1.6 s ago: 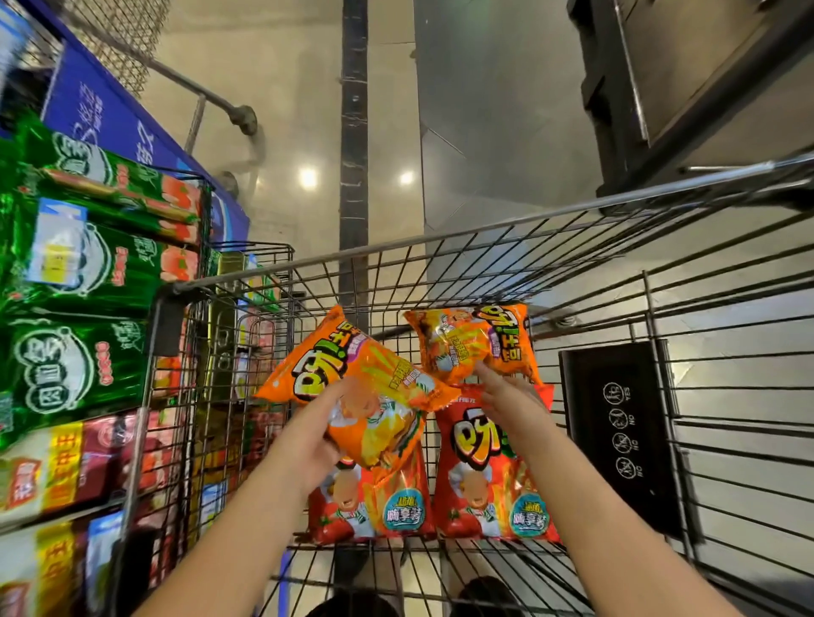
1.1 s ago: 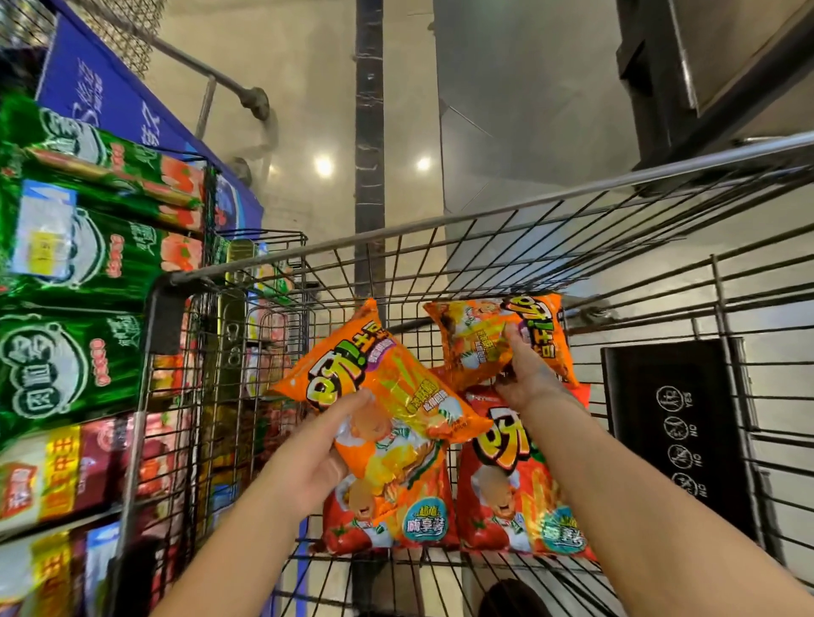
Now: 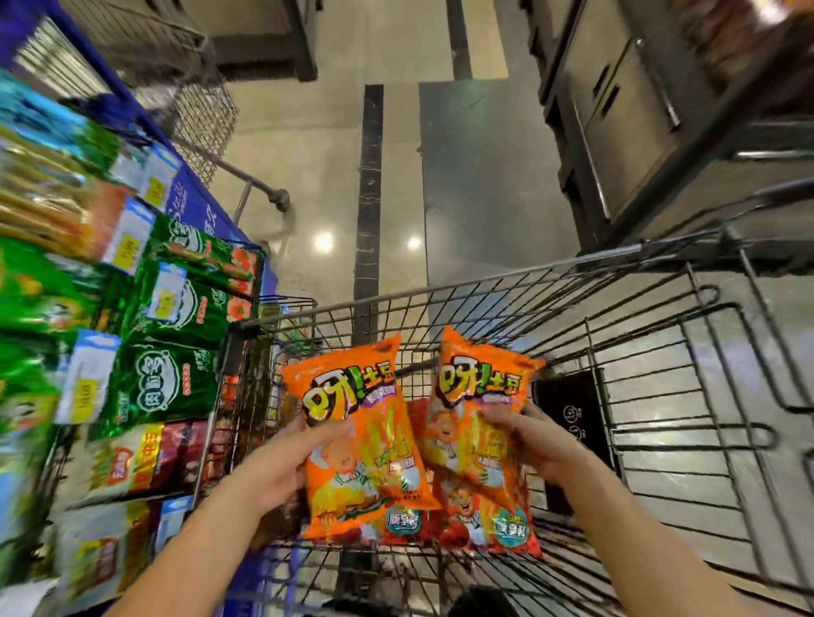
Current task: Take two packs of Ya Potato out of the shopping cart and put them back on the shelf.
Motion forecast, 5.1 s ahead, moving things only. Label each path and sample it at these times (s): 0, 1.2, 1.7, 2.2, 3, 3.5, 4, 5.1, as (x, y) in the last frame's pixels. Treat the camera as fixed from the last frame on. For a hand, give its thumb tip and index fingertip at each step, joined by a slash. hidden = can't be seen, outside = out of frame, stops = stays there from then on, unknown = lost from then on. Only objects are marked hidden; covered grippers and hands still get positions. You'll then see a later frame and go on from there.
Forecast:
orange Ya Potato snack bag: (360, 435) (231, 526) outside hidden hidden hidden hidden hidden
orange Ya Potato snack bag: (480, 417) (455, 413) outside hidden hidden hidden hidden hidden
left hand: (366, 426)/(306, 406) (226, 535)/(184, 474) outside unknown
right hand: (474, 416)/(481, 404) (478, 390)/(466, 364) outside/(385, 570) unknown

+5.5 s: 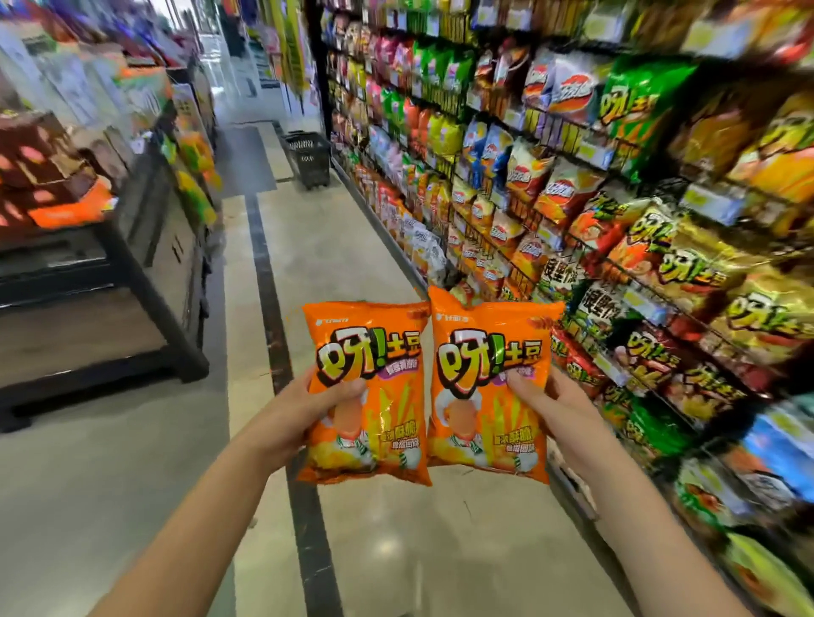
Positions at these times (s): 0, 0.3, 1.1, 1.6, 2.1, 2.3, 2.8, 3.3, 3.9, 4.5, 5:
orange Ya Potato snack bag: (366, 392) (438, 323) (574, 210) (688, 157) (758, 92) (783, 68) (805, 19) (806, 13) (809, 11) (800, 13) (803, 20)
orange Ya Potato snack bag: (491, 384) (547, 345) (679, 263) outside outside outside outside outside outside outside outside
left hand: (367, 383)/(364, 363) (445, 315)/(444, 304) (576, 197)/(582, 193) (693, 145)/(695, 148) (758, 75)/(751, 99) (787, 46)/(777, 71) outside/(798, 30) outside/(800, 21) outside/(793, 25) outside/(787, 31) (787, 1)/(787, 37)
right hand: (508, 376)/(508, 360) (566, 338)/(572, 328) (702, 251)/(713, 263) outside outside outside outside outside outside outside outside

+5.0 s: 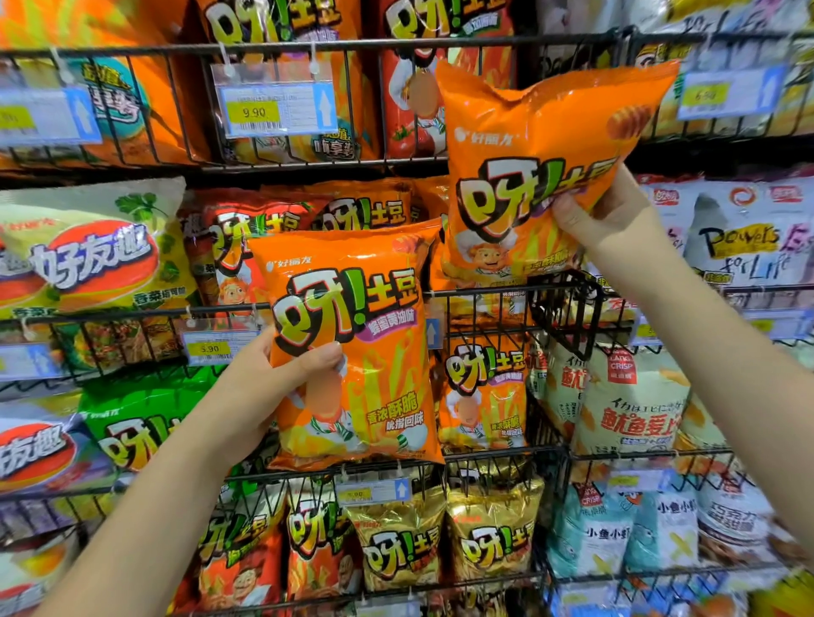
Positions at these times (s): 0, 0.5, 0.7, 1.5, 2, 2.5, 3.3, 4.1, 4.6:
orange Ya Potato snack bag: (351, 343) (352, 342) (351, 340) (373, 350) (372, 358) (370, 322) (353, 165) (361, 213) (368, 239)
orange Ya Potato snack bag: (535, 176) (517, 187) (515, 206) (509, 247) (506, 247) (507, 246) (508, 239) stops
left hand: (337, 351)/(330, 346) (342, 346)/(333, 353) (341, 347)/(332, 351) (362, 356)/(352, 342) (363, 363)/(353, 355) (366, 321)/(355, 317) (322, 177)/(305, 130) (335, 240)/(306, 187) (344, 251)/(309, 215)
right hand: (553, 200)/(560, 160) (538, 212)/(539, 175) (539, 222)/(537, 191) (529, 247)/(524, 230) (516, 240)/(526, 236) (532, 245)/(567, 211) (380, 189)/(423, 131) (392, 233)/(427, 179) (390, 252)/(425, 215)

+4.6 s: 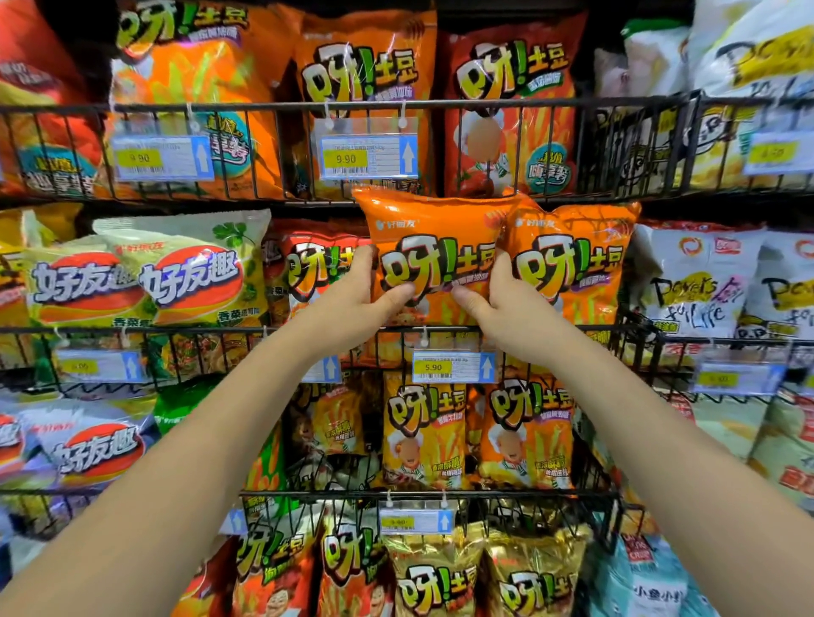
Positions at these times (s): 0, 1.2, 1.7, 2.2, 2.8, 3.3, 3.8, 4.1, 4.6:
orange Ya Potato snack bag: (436, 274) (429, 283) (434, 283) (432, 287) (427, 289) hidden hidden hidden hidden
orange Ya Potato snack bag: (568, 280) (568, 280) (557, 279) (552, 283) (547, 280) (547, 280) hidden hidden hidden
left hand: (412, 283)/(378, 247) (429, 295)/(385, 232) (461, 298)/(451, 235) (460, 305)/(447, 244) (549, 342)/(536, 287) outside unknown
right hand: (453, 286)/(485, 253) (468, 294)/(488, 271) (514, 284)/(531, 226) (506, 291)/(525, 236) (598, 342)/(613, 294) outside unknown

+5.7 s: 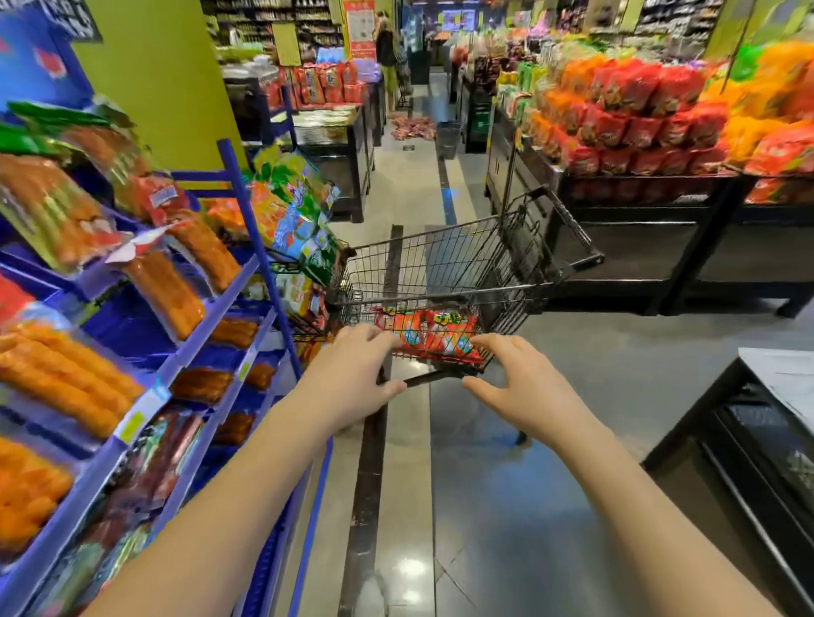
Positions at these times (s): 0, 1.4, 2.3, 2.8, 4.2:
red Ya Potato snack bag: (401, 329) (401, 329) (398, 325) (397, 332) (388, 319)
left hand: (408, 379)/(401, 334) (416, 260)/(410, 256) (400, 306)/(371, 318) (395, 323)/(391, 324) (390, 300)/(382, 310)
right hand: (466, 377)/(473, 336) (437, 264)/(441, 259) (436, 297)/(445, 299) (442, 304)/(449, 306) (445, 313)/(454, 323)

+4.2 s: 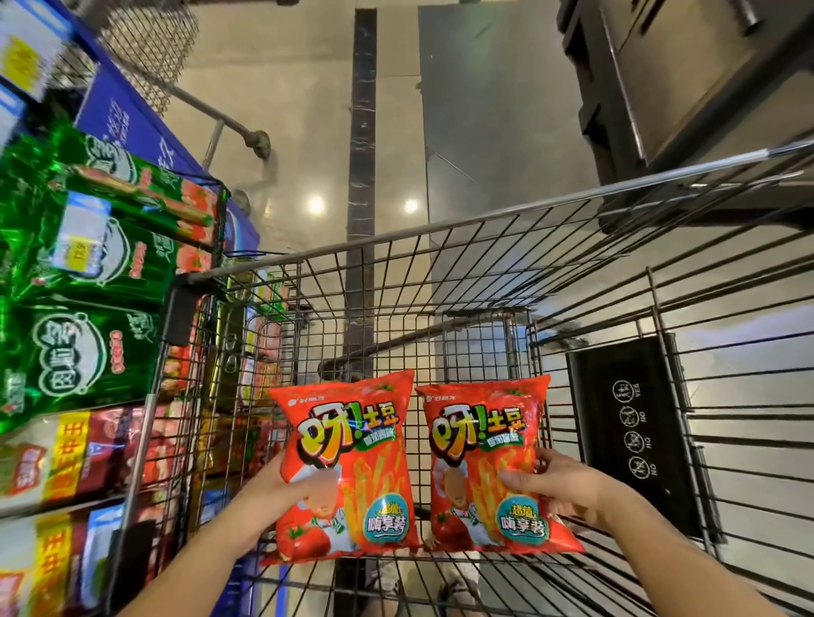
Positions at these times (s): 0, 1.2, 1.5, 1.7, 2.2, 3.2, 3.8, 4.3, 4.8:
red Ya Potato snack bag: (346, 466) (247, 405) (175, 372) outside hidden hidden hidden hidden hidden
red Ya Potato snack bag: (492, 463) (614, 386) (645, 330) (639, 313) (489, 389) hidden hidden hidden hidden
left hand: (340, 478)/(328, 446) (192, 484)/(185, 379) (50, 463)/(41, 276) outside unknown
right hand: (501, 491)/(514, 461) outside/(675, 418) outside/(756, 373) unknown

